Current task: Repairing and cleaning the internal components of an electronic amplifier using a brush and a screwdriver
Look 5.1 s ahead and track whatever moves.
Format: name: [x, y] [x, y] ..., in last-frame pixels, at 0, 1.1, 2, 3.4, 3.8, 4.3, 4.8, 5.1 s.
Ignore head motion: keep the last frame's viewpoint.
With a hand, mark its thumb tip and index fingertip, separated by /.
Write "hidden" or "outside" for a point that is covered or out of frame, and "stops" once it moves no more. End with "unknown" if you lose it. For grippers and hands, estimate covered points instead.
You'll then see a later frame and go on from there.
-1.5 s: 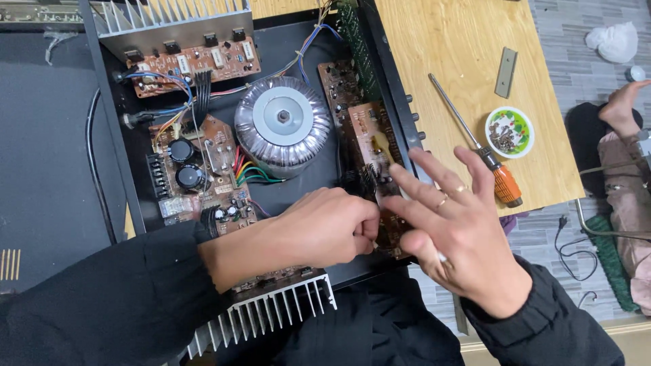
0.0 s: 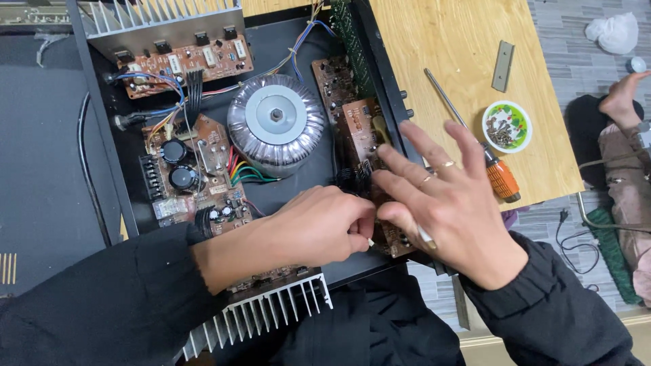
yellow and white toothbrush: [407, 188] [427, 249] [481, 226] [460, 193] [427, 202] [435, 199] [442, 212] [445, 258]
small white connector with black wire: [370, 242] [372, 238] [380, 234] [378, 229] [389, 243] stops
left hand: [358, 243]/[355, 240] [357, 241]/[354, 240] [358, 240]/[357, 238] [362, 235]/[356, 233] [366, 189]/[349, 194] [356, 186]/[357, 187] [389, 228]/[378, 215] [387, 238]/[379, 225]
right hand: [373, 208]/[379, 174] [400, 277]/[416, 242] [522, 253]/[520, 248] [476, 210]/[464, 177] [436, 222]/[426, 196] [441, 218]/[433, 194] [446, 224]/[439, 205] [444, 251]/[440, 233]

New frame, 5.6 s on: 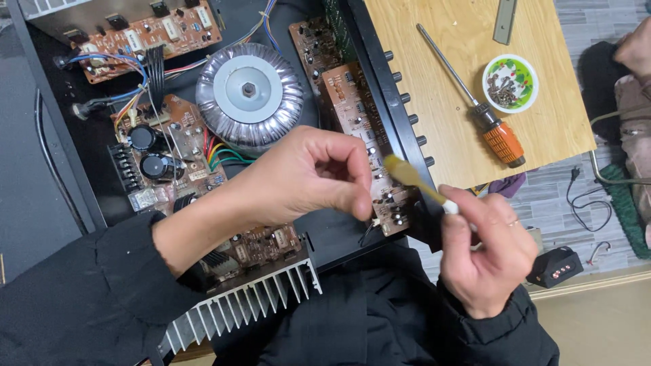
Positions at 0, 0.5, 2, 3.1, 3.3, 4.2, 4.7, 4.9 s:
yellow and white toothbrush: [444, 201] [439, 190] [441, 199] [401, 266] [399, 263] [393, 257] [407, 260] [409, 258]
left hand: [367, 211]/[364, 204] [370, 252]/[355, 237] [361, 233]/[365, 226] [373, 245]/[365, 230] [371, 243]/[367, 227] [364, 231]/[379, 227] [375, 218]/[383, 222] [377, 226]/[386, 224]
right hand: [451, 214]/[447, 191] [441, 199]/[438, 183] [440, 206]/[440, 190] [389, 272]/[394, 232] [386, 269]/[391, 229] [381, 265]/[387, 227] [389, 264]/[386, 239] [389, 260]/[385, 240]

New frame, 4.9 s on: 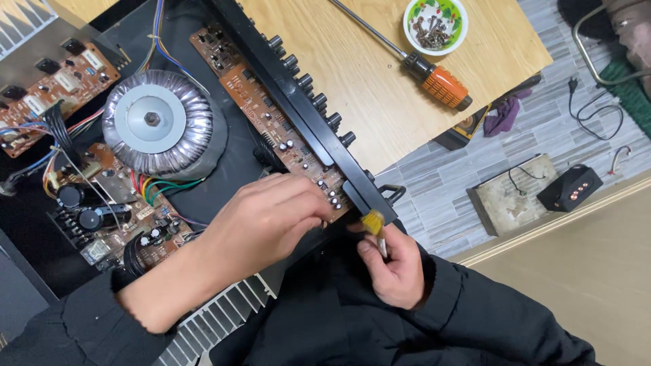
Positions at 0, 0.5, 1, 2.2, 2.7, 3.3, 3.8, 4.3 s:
yellow and white toothbrush: [380, 240] [382, 251] [452, 255] [417, 143] [420, 150] [370, 159] stops
small white connector with black wire: [324, 223] hidden hidden hidden [336, 216] stops
left hand: [319, 220]/[323, 216] [321, 218]/[328, 212] [318, 221]/[328, 211] [311, 221]/[315, 217] [310, 223]/[306, 219] [324, 233]/[325, 232] [322, 228]/[323, 221] [322, 227]/[323, 222]
right hand: [362, 247]/[353, 228] [361, 253]/[351, 243] [400, 256]/[386, 244] [378, 169]/[354, 177] [384, 174]/[345, 181] [336, 202]/[335, 200] [337, 195]/[342, 198] [336, 196]/[337, 195]

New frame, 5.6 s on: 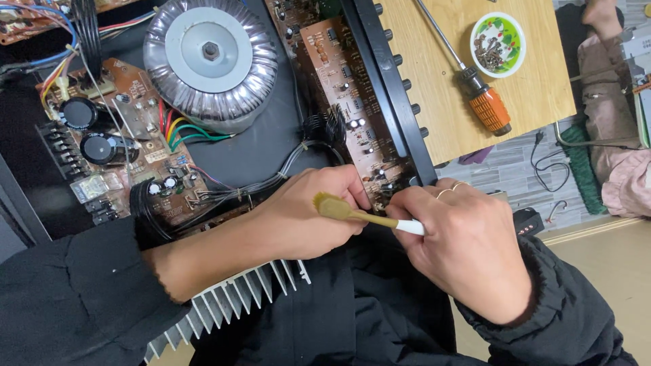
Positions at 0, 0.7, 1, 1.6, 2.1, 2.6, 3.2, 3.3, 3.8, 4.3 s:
yellow and white toothbrush: [397, 224] [385, 227] [375, 226] [351, 212] [346, 208] [368, 202] [362, 201] [361, 200] [349, 201] [559, 153]
left hand: [354, 227]/[358, 217] [358, 222]/[353, 220] [360, 217]/[352, 220] [358, 219]/[363, 217] [357, 211]/[359, 215] [362, 212]/[358, 218] [358, 211]/[359, 217] [359, 210]/[358, 216] [355, 214]/[360, 217] [361, 223]/[357, 218]
right hand: [406, 223]/[404, 214] [400, 224]/[404, 220] [401, 221]/[412, 223] [384, 215]/[401, 212] [377, 212]/[394, 207] [400, 215]/[417, 214] [393, 215]/[414, 216] [392, 215]/[414, 216] [380, 212]/[403, 216] [477, 164]/[435, 202]

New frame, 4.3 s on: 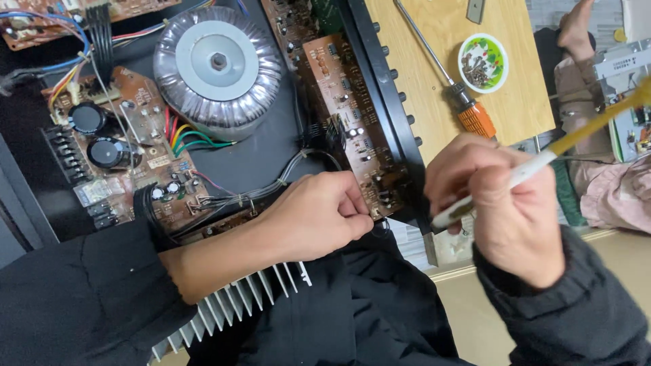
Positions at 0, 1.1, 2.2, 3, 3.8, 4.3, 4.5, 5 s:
yellow and white toothbrush: [549, 155] [448, 199] [501, 261] [507, 255] [389, 211] [395, 211] [423, 215] [408, 232]
small white connector with black wire: [375, 213] hidden hidden hidden hidden hidden [391, 220] [379, 233]
left hand: [361, 225]/[357, 221] [373, 224]/[354, 218] [394, 209]/[369, 222] [390, 206]/[373, 222] [356, 187]/[339, 196] [356, 190]/[345, 190] [373, 208]/[371, 210] [369, 236]/[372, 238]
right hand: [474, 165]/[434, 203] [364, 223]/[381, 216] [462, 256]/[436, 282] [472, 252]/[441, 279] [388, 228]/[404, 220] [398, 227]/[407, 226] [400, 241]/[400, 230] [379, 246]/[391, 246]

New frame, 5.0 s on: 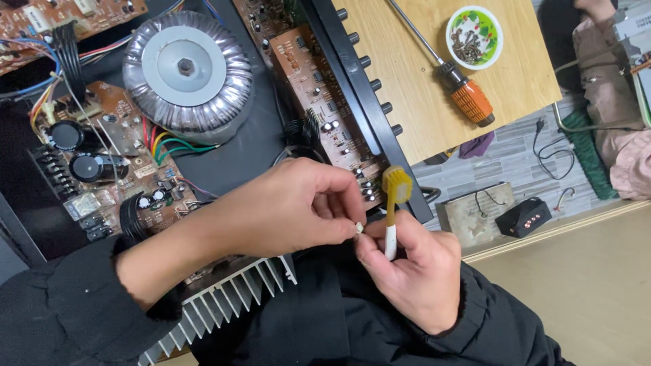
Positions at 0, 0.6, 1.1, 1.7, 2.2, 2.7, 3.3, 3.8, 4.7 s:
yellow and white toothbrush: [391, 226] [410, 242] [394, 236] [372, 198] [359, 223] [346, 225] [335, 228] [345, 234] [345, 222]
small white connector with black wire: [359, 228] [375, 241] [365, 229] hidden hidden hidden hidden hidden hidden
left hand: [346, 232]/[350, 233] [325, 228]/[320, 232] [325, 224]/[325, 224] [323, 226]/[318, 213] [307, 204]/[298, 194] [318, 206]/[323, 199] [320, 200]/[343, 212] [319, 200]/[343, 213] [323, 197]/[336, 215]
right hand: [362, 241]/[373, 240] [382, 252]/[376, 248] [374, 240]/[380, 240] [398, 211]/[382, 196] [393, 206]/[377, 196] [377, 199]/[372, 191] [359, 202]/[361, 196] [365, 204]/[371, 198] [371, 198]/[364, 186]

